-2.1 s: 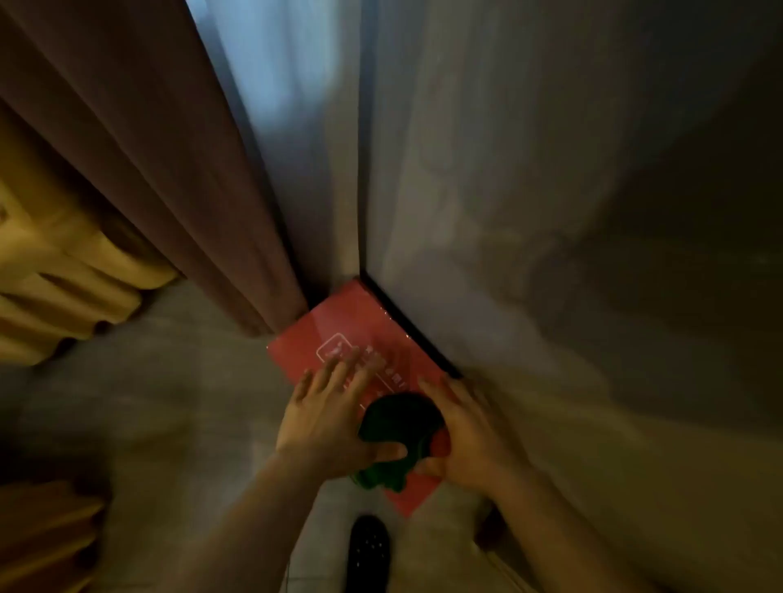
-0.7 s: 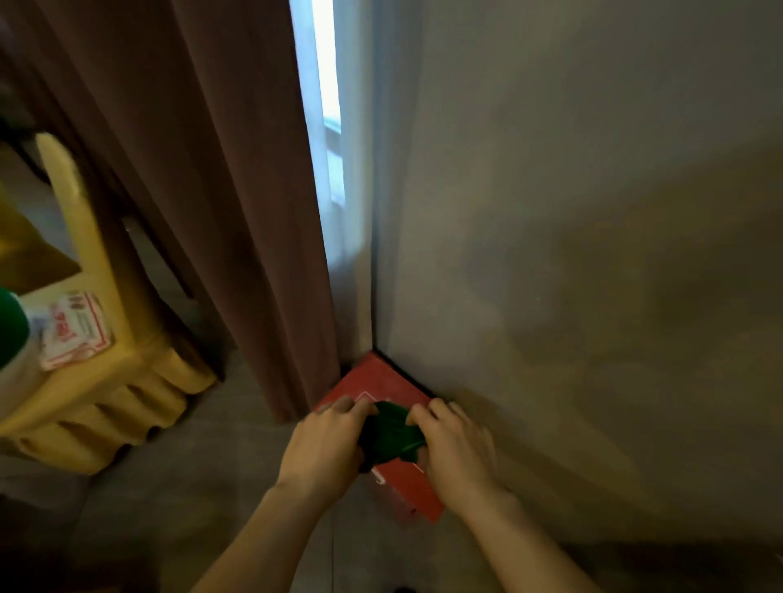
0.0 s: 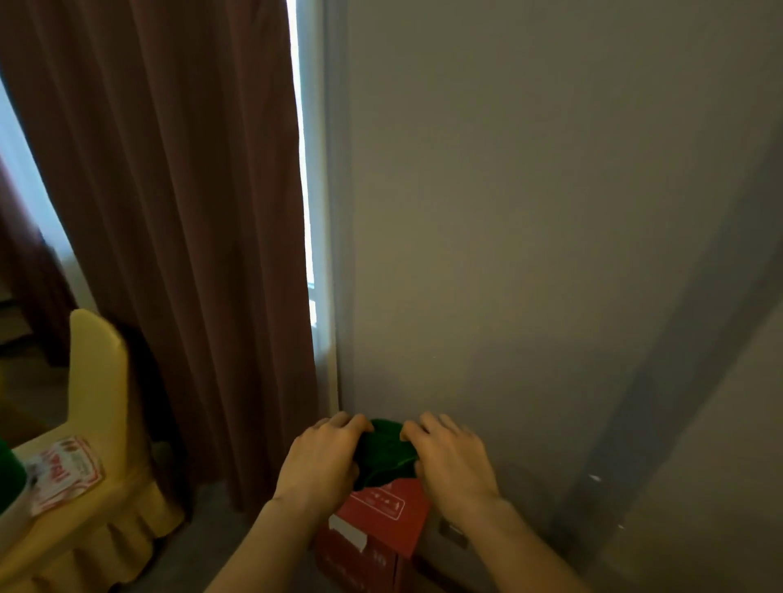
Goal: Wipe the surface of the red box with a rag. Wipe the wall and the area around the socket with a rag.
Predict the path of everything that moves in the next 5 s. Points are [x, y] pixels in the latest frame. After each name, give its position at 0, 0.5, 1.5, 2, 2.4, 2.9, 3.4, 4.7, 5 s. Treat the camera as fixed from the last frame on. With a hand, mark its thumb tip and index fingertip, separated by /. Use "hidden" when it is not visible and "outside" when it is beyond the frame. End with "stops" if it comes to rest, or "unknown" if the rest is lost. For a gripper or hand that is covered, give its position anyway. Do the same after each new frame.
green rag: [384, 451] [514, 445] [660, 527] [560, 510] [517, 575] outside outside outside outside
left hand: [353, 456]/[372, 422] [473, 444]/[494, 408] [618, 518]/[635, 485] [531, 505]/[549, 481] [497, 571]/[507, 548] outside outside outside outside
right hand: [417, 455]/[402, 433] [556, 455]/[538, 424] [709, 553]/[686, 511] [591, 537]/[579, 508] outside/[533, 583] outside outside outside outside

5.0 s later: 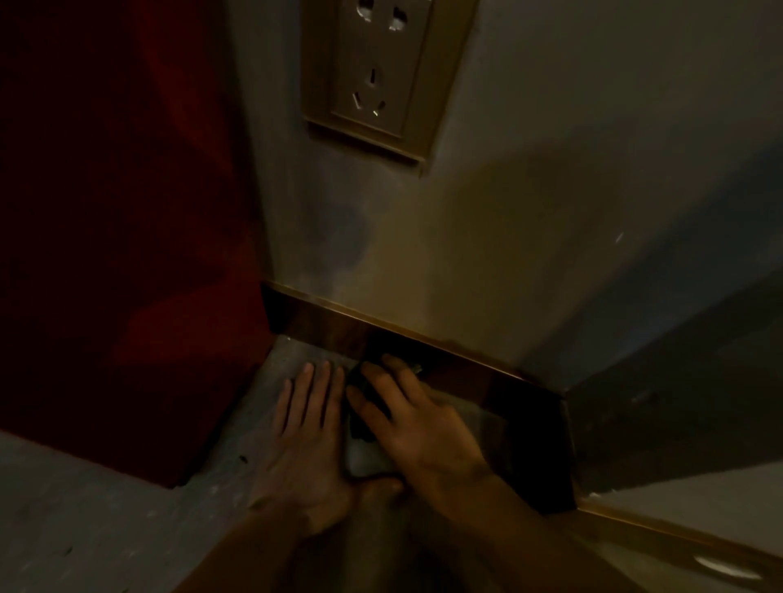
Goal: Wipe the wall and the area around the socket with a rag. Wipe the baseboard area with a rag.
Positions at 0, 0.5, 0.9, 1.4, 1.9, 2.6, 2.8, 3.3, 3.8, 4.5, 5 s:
green rag: [371, 397] [378, 368] [384, 364] [391, 393] [419, 384] [445, 413] [456, 429] [431, 506] [457, 548] [443, 461] [448, 447]
left hand: [403, 476]/[339, 372] [402, 479]/[336, 372] [400, 479]/[337, 372] [398, 516]/[334, 398] [401, 482]/[339, 369] [401, 478]/[336, 366] [398, 475]/[335, 363] [432, 550]/[421, 399] [440, 567]/[465, 494] [431, 538]/[383, 390] [425, 534]/[384, 396]
right hand: [380, 433]/[360, 396] [375, 401]/[366, 377] [382, 404]/[377, 387] [386, 431]/[386, 418] [426, 413]/[413, 392] [448, 442]/[436, 408] [459, 441]/[453, 409] [430, 473]/[445, 430] [434, 589]/[460, 502] [464, 470]/[451, 424] [458, 431]/[450, 421]

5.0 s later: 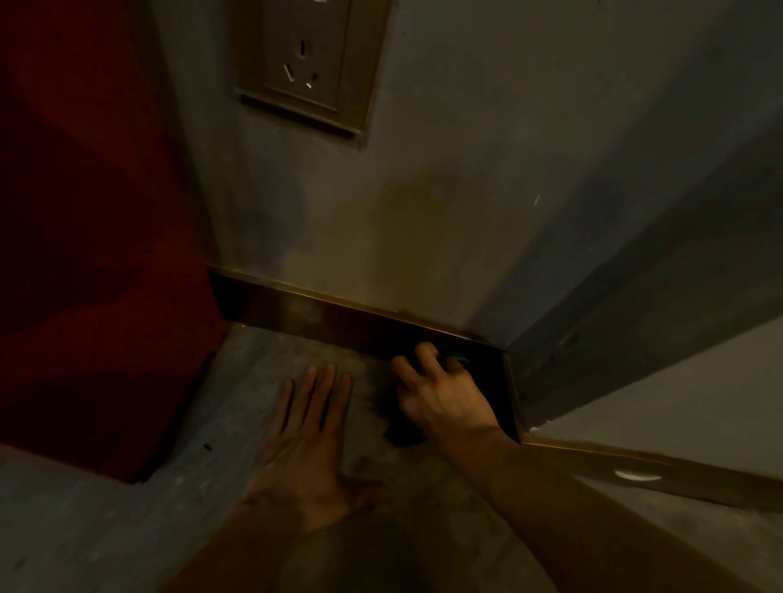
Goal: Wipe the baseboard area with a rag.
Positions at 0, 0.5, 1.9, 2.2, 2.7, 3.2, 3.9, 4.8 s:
green rag: [409, 410] [412, 407] [476, 532] [502, 550] outside [642, 560] [617, 522] [719, 568]
left hand: [392, 487]/[344, 370] [398, 484]/[348, 363] [463, 545]/[479, 443] [501, 566]/[515, 468] outside outside/[614, 485] outside/[559, 491] outside/[574, 485]
right hand: [416, 394]/[409, 387] [409, 411]/[406, 383] [500, 559]/[488, 487] [525, 580]/[520, 502] outside outside/[645, 526] [639, 528]/[620, 491] [729, 585]/[754, 533]

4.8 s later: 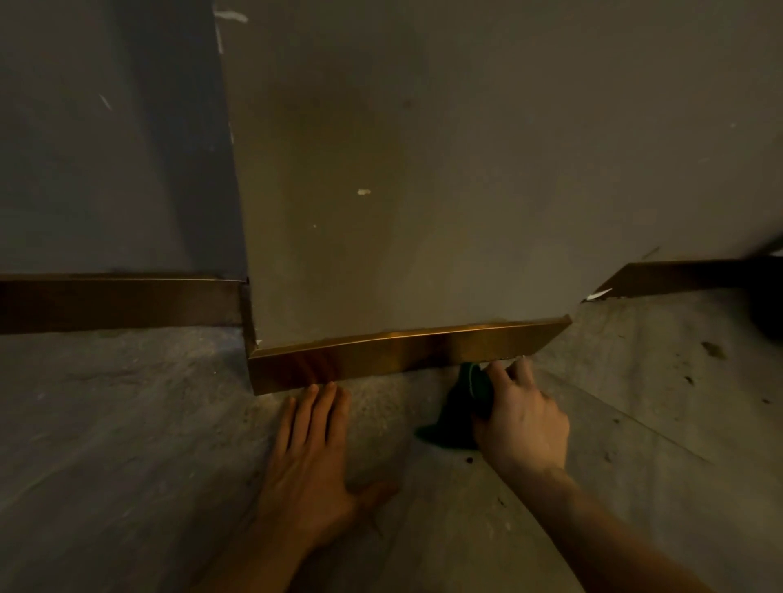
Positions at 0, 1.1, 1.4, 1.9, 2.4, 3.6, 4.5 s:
green rag: [465, 406] [400, 434] [414, 446] [476, 439] [493, 402] outside outside
left hand: [399, 479]/[345, 384] [391, 456]/[398, 395] [405, 462]/[413, 407] [464, 454]/[478, 405] [481, 420]/[495, 364] outside [775, 303]/outside
right hand: [473, 416]/[484, 369] [386, 477]/[415, 397] [419, 482]/[425, 412] [478, 479]/[494, 412] [494, 439]/[509, 381] outside outside

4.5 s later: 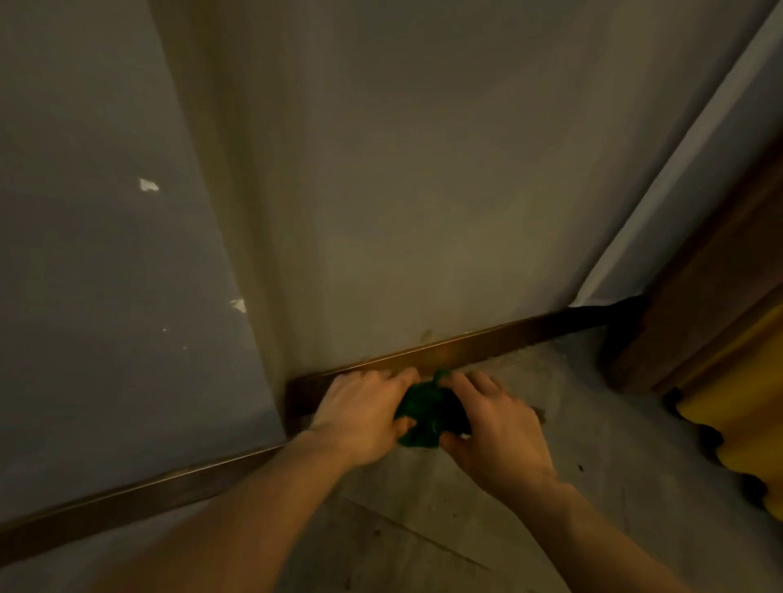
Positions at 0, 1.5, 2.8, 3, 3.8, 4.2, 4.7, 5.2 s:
green rag: [431, 412] [398, 405] [398, 400] [410, 394] [386, 392] [383, 397] [393, 393] [422, 385]
left hand: [414, 416]/[420, 381] [413, 437]/[376, 394] [411, 438]/[372, 398] [412, 441]/[373, 398] [407, 439]/[373, 405] [408, 438]/[371, 410] [410, 437]/[373, 402] [410, 441]/[371, 401]
right hand: [438, 438]/[438, 388] [412, 432]/[401, 397] [425, 405]/[411, 383] [440, 404]/[427, 380] [399, 408]/[399, 379] [387, 409]/[390, 385] [406, 409]/[403, 381] [430, 399]/[434, 375]

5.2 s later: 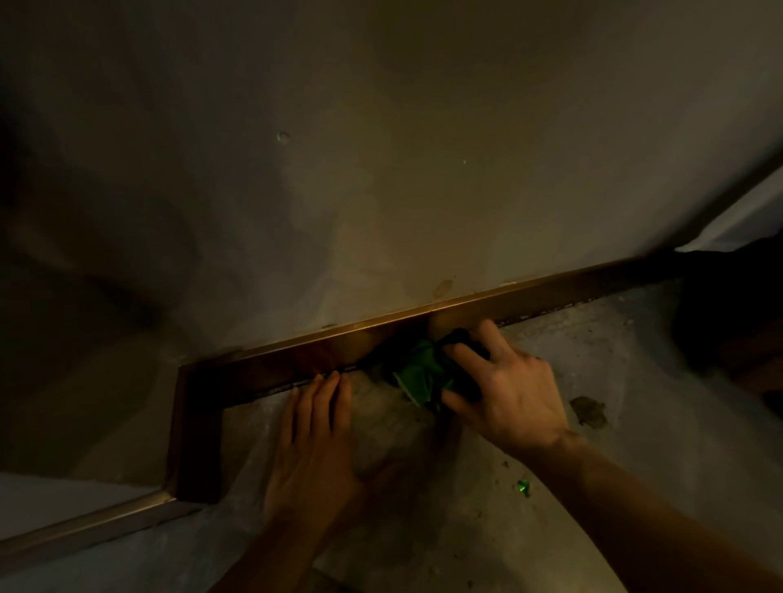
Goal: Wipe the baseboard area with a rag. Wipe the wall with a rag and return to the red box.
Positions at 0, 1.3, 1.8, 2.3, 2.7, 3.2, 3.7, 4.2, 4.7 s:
green rag: [429, 370] [486, 402] [483, 415] [604, 552] hidden hidden hidden hidden hidden
left hand: [405, 458]/[345, 383] [465, 417]/[477, 367] [449, 428]/[475, 376] [525, 548]/[556, 479] unknown
right hand: [442, 398]/[451, 354] [475, 450]/[498, 366] [500, 442]/[499, 393] outside/[626, 486] unknown

